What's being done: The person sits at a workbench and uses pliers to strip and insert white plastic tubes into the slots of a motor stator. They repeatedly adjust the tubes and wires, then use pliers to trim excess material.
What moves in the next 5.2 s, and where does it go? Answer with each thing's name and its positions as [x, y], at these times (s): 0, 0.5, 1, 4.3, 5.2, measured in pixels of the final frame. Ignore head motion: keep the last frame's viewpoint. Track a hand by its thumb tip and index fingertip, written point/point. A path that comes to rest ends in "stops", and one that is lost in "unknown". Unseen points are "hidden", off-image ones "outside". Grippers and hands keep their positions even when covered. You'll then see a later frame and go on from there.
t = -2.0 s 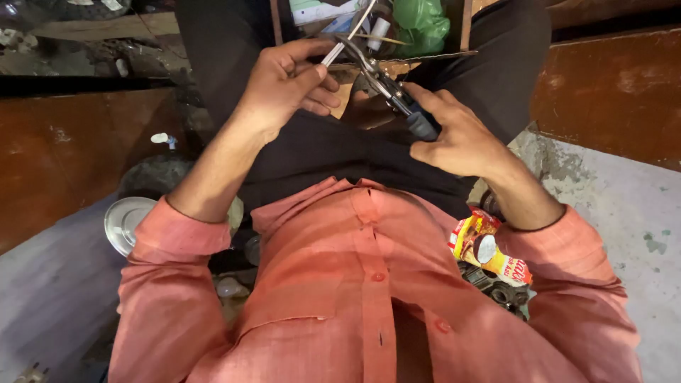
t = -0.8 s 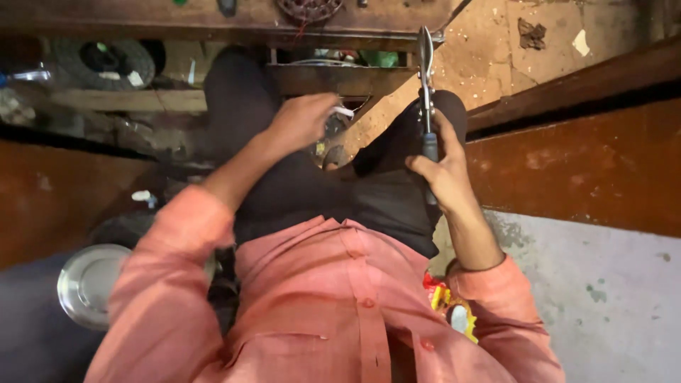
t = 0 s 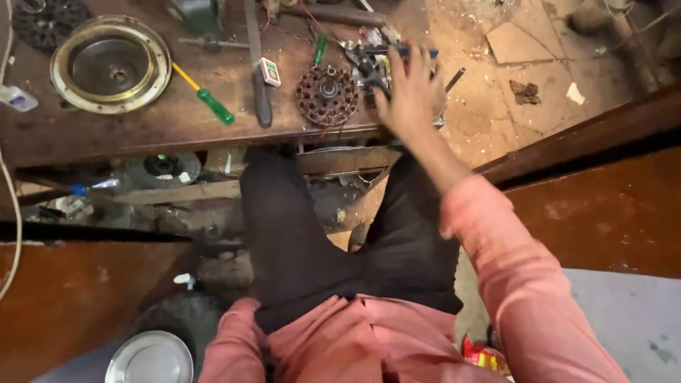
bunch of short white plastic tubes: hidden hidden [185, 221] [342, 181] [324, 147]
red stator lead wires: [328, 130] [328, 130] [328, 130] [328, 130] [308, 130]
left hand: [284, 250]/[286, 254] [273, 265]/[277, 268] [185, 219]/[191, 217] [19, 191]/outside [278, 142]/[285, 127]
right hand: [376, 98]/[392, 51] [385, 178]/[380, 177] [341, 192]/[337, 191] [340, 180]/[336, 182] [321, 149]/[315, 147]

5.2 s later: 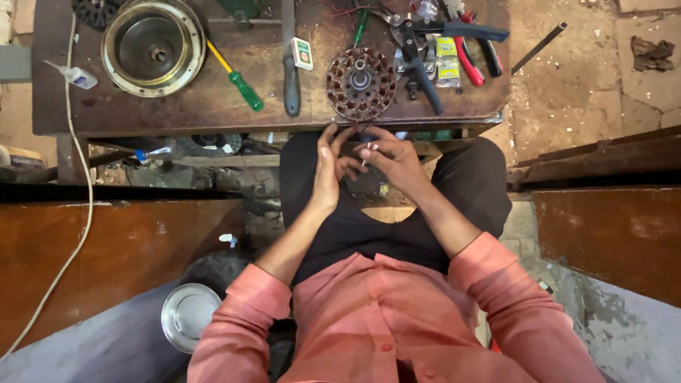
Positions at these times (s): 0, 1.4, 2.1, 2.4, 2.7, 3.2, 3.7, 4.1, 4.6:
bunch of short white plastic tubes: [369, 151] [397, 206] [451, 188] [447, 183] [441, 182] [428, 174] [427, 167] [426, 167] [422, 166]
red stator lead wires: [356, 130] [369, 145] [361, 144] [358, 142] [358, 142] [359, 142] [356, 141] stops
left hand: [321, 148]/[334, 124] [368, 201]/[396, 183] [400, 192]/[405, 181] [401, 189]/[401, 181] [399, 185]/[398, 177] [400, 187]/[399, 179] [397, 181]/[398, 175] stops
right hand: [366, 154]/[361, 149] [392, 204]/[385, 204] [456, 183]/[448, 175] [446, 181]/[446, 172] [437, 178]/[441, 172] [427, 169]/[427, 164] [427, 165]/[423, 159] [425, 164]/[420, 161] [411, 171]/[409, 169]

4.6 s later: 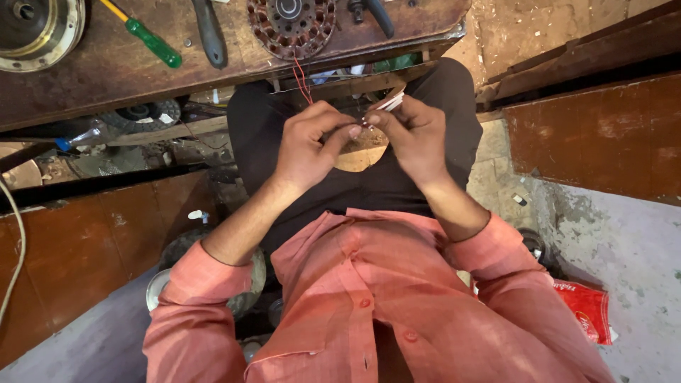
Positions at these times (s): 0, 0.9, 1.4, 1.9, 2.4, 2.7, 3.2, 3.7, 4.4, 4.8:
bunch of short white plastic tubes: [386, 106] [365, 93] [367, 90] [376, 101] [379, 94] [375, 94] [377, 96] [384, 91] [381, 91] [376, 88]
left hand: [356, 130]/[355, 121] [344, 115]/[346, 113] [346, 113]/[347, 110] [350, 120]/[349, 114] [350, 121]/[347, 113] [347, 119]/[345, 115] [355, 126]/[348, 93] [353, 111]/[351, 106] stops
right hand: [375, 114]/[372, 112] [393, 106]/[384, 95] [389, 107]/[379, 102] [374, 115]/[368, 103] [368, 106]/[364, 98] [362, 108]/[362, 104] [364, 108]/[361, 105] [369, 100]/[366, 98] [380, 91]/[374, 93] [368, 94]/[367, 99]

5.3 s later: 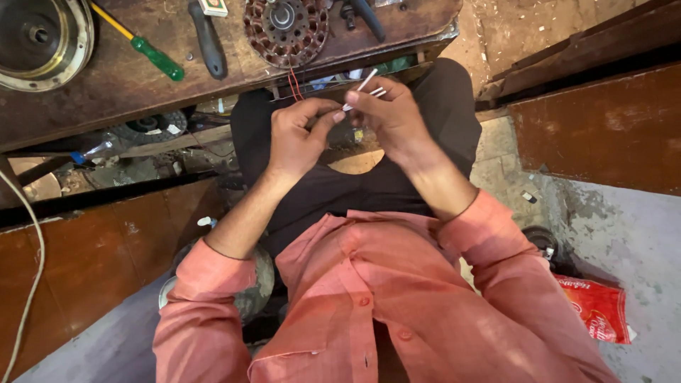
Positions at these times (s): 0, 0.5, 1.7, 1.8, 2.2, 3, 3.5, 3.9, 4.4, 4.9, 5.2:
bunch of short white plastic tubes: [364, 90] [364, 74] [367, 43] [365, 42] [362, 40] hidden hidden hidden [336, 87] [329, 93] [334, 94]
red stator lead wires: [295, 85] [289, 70] [287, 59] [287, 59] hidden hidden [306, 78] [307, 72] [304, 70] [308, 69] [311, 70]
left hand: [338, 113]/[336, 109] [341, 98]/[333, 69] [343, 77]/[343, 69] [341, 76]/[341, 66] [335, 70]/[332, 67] [368, 89]/[378, 65] [367, 97]/[375, 78] [365, 109]/[377, 86] [366, 141]/[381, 113] [364, 157]/[377, 139] [357, 154]/[359, 140]
right hand: [353, 95]/[354, 96] [355, 83]/[346, 74] [344, 51]/[346, 63] [346, 51]/[345, 58] [347, 50]/[343, 57] [350, 74]/[348, 78] [355, 80]/[354, 71] [357, 86]/[357, 78] [373, 97]/[367, 78] [333, 104]/[341, 92] [340, 98]/[342, 85]

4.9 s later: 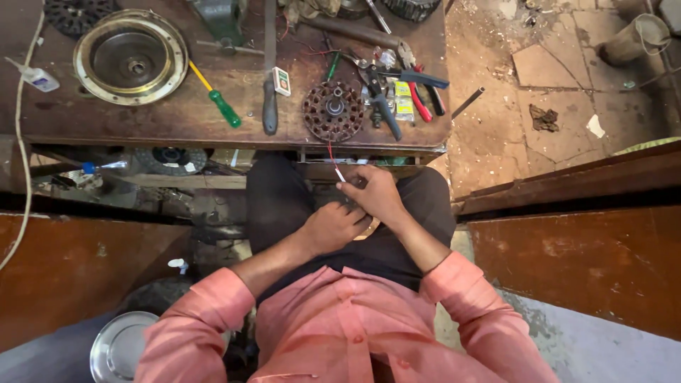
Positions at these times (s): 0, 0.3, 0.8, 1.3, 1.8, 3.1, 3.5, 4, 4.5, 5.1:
bunch of short white plastic tubes: [340, 177] [344, 178] [354, 179] [346, 182] [342, 169] [338, 154] [343, 151] [343, 151] [339, 166] [338, 172]
red stator lead wires: [332, 155] [338, 156] [342, 155] [342, 157] [338, 153] [343, 177] [353, 173] [332, 174] [333, 176] [341, 200]
left hand: [358, 231]/[372, 218] [357, 225]/[362, 213] [351, 180]/[352, 175] [346, 171]/[352, 170] [337, 161]/[347, 160] [336, 154]/[343, 157] [327, 165]/[318, 158] [332, 166]/[334, 165] [333, 197]/[336, 189] [342, 219]/[344, 217]
right hand: [342, 185]/[349, 178] [348, 182]/[350, 174] [358, 186]/[357, 178] [345, 196]/[349, 194] [343, 185]/[348, 188] [342, 187]/[349, 195] [355, 183]/[358, 185] [346, 193]/[348, 181] [337, 197]/[339, 196] [334, 171]/[335, 175]

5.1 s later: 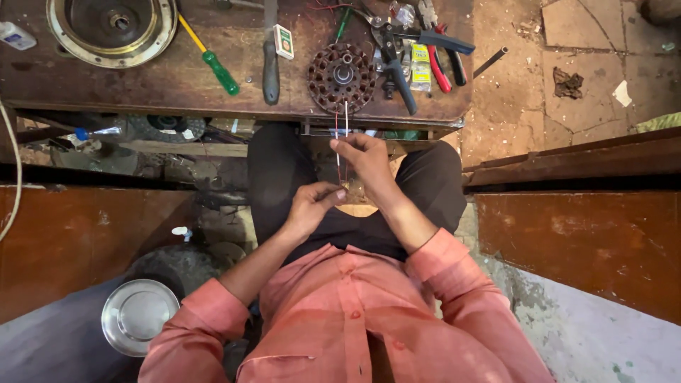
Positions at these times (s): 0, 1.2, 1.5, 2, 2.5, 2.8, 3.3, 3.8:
bunch of short white plastic tubes: [339, 144] [342, 128] [341, 127] [339, 127] [344, 125] [348, 124] [341, 119] [338, 120]
red stator lead wires: [342, 173] [341, 146] [343, 184] [339, 144] [343, 152] [340, 152] [333, 147] [330, 149]
left hand: [342, 194]/[345, 191] [342, 169]/[347, 166] [326, 156]/[323, 145] [337, 124]/[334, 110] [334, 121]/[334, 111] [333, 120]/[333, 115] [323, 118]/[325, 115] [324, 121]/[323, 116]
right hand: [335, 143]/[337, 147] [336, 146]/[341, 146] [337, 143]/[341, 141] [342, 147]/[346, 144] [352, 138]/[355, 132] [357, 135]/[361, 130] [346, 123]/[346, 116] [344, 122]/[341, 114]

